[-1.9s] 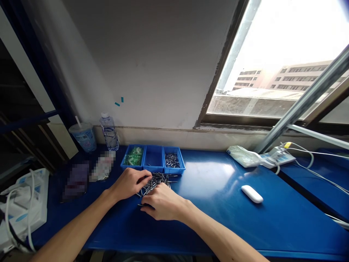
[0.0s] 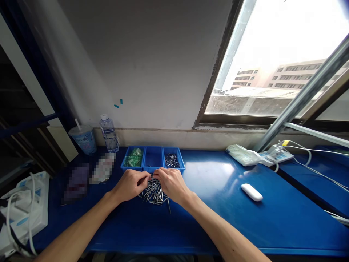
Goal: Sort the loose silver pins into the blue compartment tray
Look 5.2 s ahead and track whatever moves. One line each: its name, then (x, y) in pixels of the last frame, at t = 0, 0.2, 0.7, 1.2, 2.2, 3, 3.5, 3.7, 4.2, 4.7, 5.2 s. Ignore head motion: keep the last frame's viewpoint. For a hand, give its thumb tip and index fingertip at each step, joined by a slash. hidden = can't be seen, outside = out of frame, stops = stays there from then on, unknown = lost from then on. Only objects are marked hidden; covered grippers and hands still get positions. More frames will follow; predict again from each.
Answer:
left hand: (148, 177)/(150, 182) (147, 177)/(149, 183) (147, 178)/(149, 183) (148, 180)/(147, 187) (148, 179)/(149, 184) (149, 179)/(149, 185) (149, 179)/(148, 186) (149, 180)/(147, 187) (148, 180)/(148, 188) (148, 172)/(151, 174) (148, 182)/(148, 184)
right hand: (156, 174)/(154, 178) (155, 175)/(155, 178) (154, 176)/(154, 176) (154, 176)/(154, 180) (155, 178)/(154, 179) (153, 179)/(152, 178) (152, 180)/(153, 179) (151, 180)/(154, 180) (152, 180)/(155, 183) (155, 174)/(153, 174) (153, 179)/(156, 184)

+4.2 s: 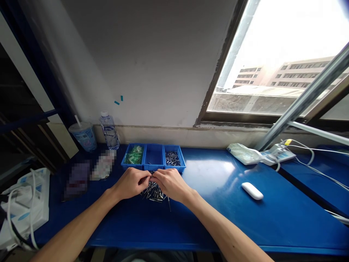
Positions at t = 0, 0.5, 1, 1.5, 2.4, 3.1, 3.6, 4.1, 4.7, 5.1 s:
left hand: (148, 178)/(148, 185) (149, 169)/(151, 171) (148, 179)/(148, 182) (146, 181)/(144, 183) (147, 177)/(145, 182) (148, 173)/(149, 177) stops
right hand: (152, 178)/(156, 180) (155, 171)/(153, 171) (153, 176)/(156, 182) (153, 182)/(156, 186) (152, 183)/(154, 185) (155, 172)/(153, 174) (154, 173)/(155, 177) (154, 172)/(154, 173) (155, 173)/(154, 176) (152, 174)/(153, 176)

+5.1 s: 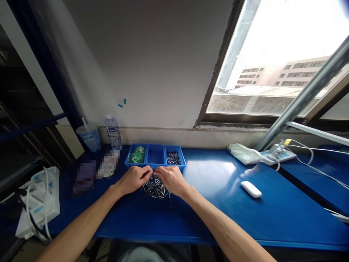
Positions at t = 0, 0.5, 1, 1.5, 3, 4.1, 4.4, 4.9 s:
left hand: (151, 172)/(150, 177) (151, 172)/(150, 176) (151, 172)/(149, 176) (151, 172)/(150, 176) (152, 173)/(151, 175) (155, 188)/(157, 190) (151, 173)/(151, 174) (148, 167)/(148, 167)
right hand: (154, 172)/(155, 174) (157, 171)/(155, 174) (153, 173)/(154, 174) (153, 174)/(154, 174) (155, 172)/(153, 172) (158, 166)/(157, 168) (159, 166)/(157, 168) (156, 168)/(155, 168)

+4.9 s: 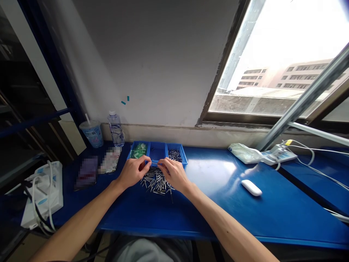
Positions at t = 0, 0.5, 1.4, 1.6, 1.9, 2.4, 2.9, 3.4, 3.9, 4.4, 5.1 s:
silver pin: (155, 164) (155, 165) (155, 167) (155, 167) (157, 167) (171, 149) hidden hidden hidden hidden hidden
silver pin: hidden hidden hidden hidden hidden hidden hidden (165, 181) (160, 173) (156, 171) (156, 169)
left hand: (151, 163)/(151, 164) (152, 164)/(152, 167) (154, 169)/(153, 171) (154, 168)/(153, 171) (153, 167)/(152, 170) (154, 168)/(153, 172) (154, 174)/(154, 176) (154, 174)/(154, 176) (155, 174)/(157, 174) (158, 174)/(155, 176) (154, 170)/(155, 171)
right hand: (159, 165)/(157, 165) (158, 165)/(156, 166) (157, 167)/(156, 171) (159, 166)/(157, 169) (163, 164)/(159, 168) (175, 152)/(173, 151) (162, 174)/(160, 177) (168, 183)/(165, 185) (164, 175)/(163, 177) (158, 170)/(156, 172) (156, 170)/(157, 171)

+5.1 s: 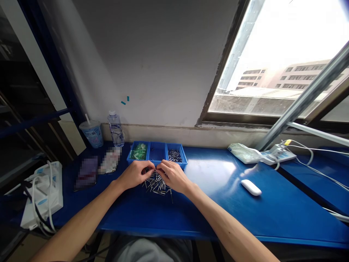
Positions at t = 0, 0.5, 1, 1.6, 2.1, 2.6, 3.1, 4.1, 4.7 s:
silver pin: (156, 170) (155, 168) (156, 168) (156, 167) (156, 169) (172, 150) hidden hidden hidden
left hand: (154, 171)/(155, 171) (155, 169)/(155, 172) (154, 169)/(155, 171) (153, 168)/(153, 170) (155, 170)/(156, 173) (150, 163)/(151, 166) (154, 174)/(156, 175) (156, 174)/(156, 175) (154, 171)/(155, 173)
right hand: (156, 170)/(157, 171) (157, 169)/(156, 171) (158, 167)/(157, 170) (162, 166)/(160, 171) (158, 167)/(158, 172) (175, 151)/(173, 153) (160, 175)/(159, 179) (159, 170)/(158, 173) (157, 170)/(157, 172)

